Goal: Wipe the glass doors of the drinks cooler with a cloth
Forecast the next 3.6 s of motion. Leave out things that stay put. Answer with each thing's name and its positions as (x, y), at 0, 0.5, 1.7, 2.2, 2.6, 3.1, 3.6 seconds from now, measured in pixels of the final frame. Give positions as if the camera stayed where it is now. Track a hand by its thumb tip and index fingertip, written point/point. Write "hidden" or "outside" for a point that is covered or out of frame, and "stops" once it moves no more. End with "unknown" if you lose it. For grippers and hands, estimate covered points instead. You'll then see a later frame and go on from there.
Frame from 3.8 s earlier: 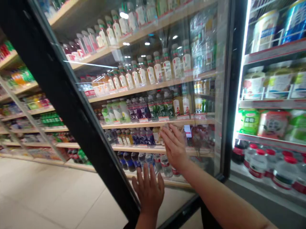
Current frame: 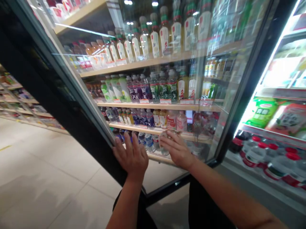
small beige cloth: (170, 137) (186, 131) (222, 122) (212, 111) (185, 123) (160, 128) (151, 117)
left hand: (141, 145)/(134, 134) (140, 145)/(135, 136) (141, 145)/(135, 136) (141, 146)/(136, 137) (142, 147)/(136, 138) (143, 147)/(137, 138) (142, 148)/(137, 141)
right hand: (169, 150)/(159, 146) (180, 141)/(177, 133) (221, 120)/(227, 114) (205, 114)/(212, 103) (176, 133)/(174, 124) (158, 141)/(148, 134) (151, 127)/(138, 115)

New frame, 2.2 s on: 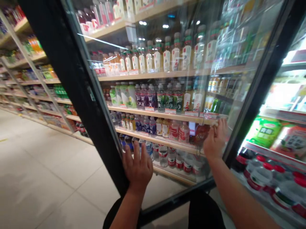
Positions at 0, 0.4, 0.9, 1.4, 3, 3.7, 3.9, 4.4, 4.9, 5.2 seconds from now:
small beige cloth: (218, 126) (192, 135) (168, 137) (162, 126) (234, 117) (172, 124) (179, 128) (187, 125) (198, 118) (204, 118)
left hand: (147, 154)/(144, 144) (148, 155)/(144, 145) (148, 155)/(145, 146) (147, 156)/(145, 148) (151, 147)/(153, 137) stops
right hand: (212, 128)/(218, 118) (183, 144)/(182, 135) (165, 150)/(157, 143) (161, 135)/(151, 124) (232, 117)/(235, 110) (165, 137)/(161, 124) (172, 141)/(167, 131) (180, 133)/(179, 123) (190, 129)/(192, 118) (194, 129)/(196, 118)

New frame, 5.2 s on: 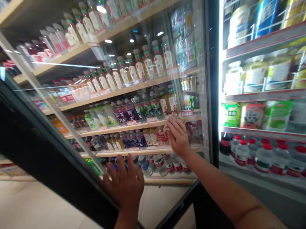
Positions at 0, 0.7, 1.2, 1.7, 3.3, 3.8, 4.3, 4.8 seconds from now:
small beige cloth: (175, 122) (186, 116) (193, 123) (202, 123) (197, 123) (151, 157) (193, 124) (175, 128)
left hand: (137, 166)/(130, 157) (137, 166)/(131, 157) (137, 166)/(131, 157) (137, 165)/(131, 156) (139, 169)/(128, 162) (140, 170)/(132, 160) stops
right hand: (170, 134)/(167, 124) (182, 126)/(181, 115) (190, 128)/(190, 119) (199, 123)/(201, 117) (193, 124)/(197, 115) (150, 169)/(141, 164) (191, 128)/(195, 116) (173, 135)/(174, 122)

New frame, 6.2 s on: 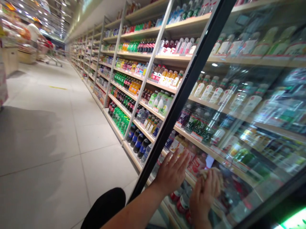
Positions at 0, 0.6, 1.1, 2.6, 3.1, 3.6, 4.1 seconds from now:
small beige cloth: (212, 177) hidden hidden (244, 179) (223, 155) hidden hidden
left hand: (184, 168)/(189, 156) (184, 168)/(189, 156) (184, 168)/(189, 156) (183, 168)/(188, 158) (177, 174)/(180, 164) stops

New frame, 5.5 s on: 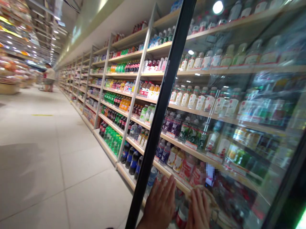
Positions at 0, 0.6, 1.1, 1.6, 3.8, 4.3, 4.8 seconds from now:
small beige cloth: (203, 197) (229, 177) (216, 189) (204, 200) hidden hidden (194, 193)
right hand: (192, 206)/(193, 194) (222, 182)/(229, 173) unknown

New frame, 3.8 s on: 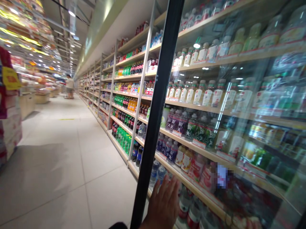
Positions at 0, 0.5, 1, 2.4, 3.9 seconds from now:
small beige cloth: hidden hidden (199, 194) (232, 191) hidden
left hand: (176, 197)/(179, 183) (176, 198)/(179, 186) (176, 199)/(179, 185) (176, 195)/(178, 183) (174, 190)/(176, 178)

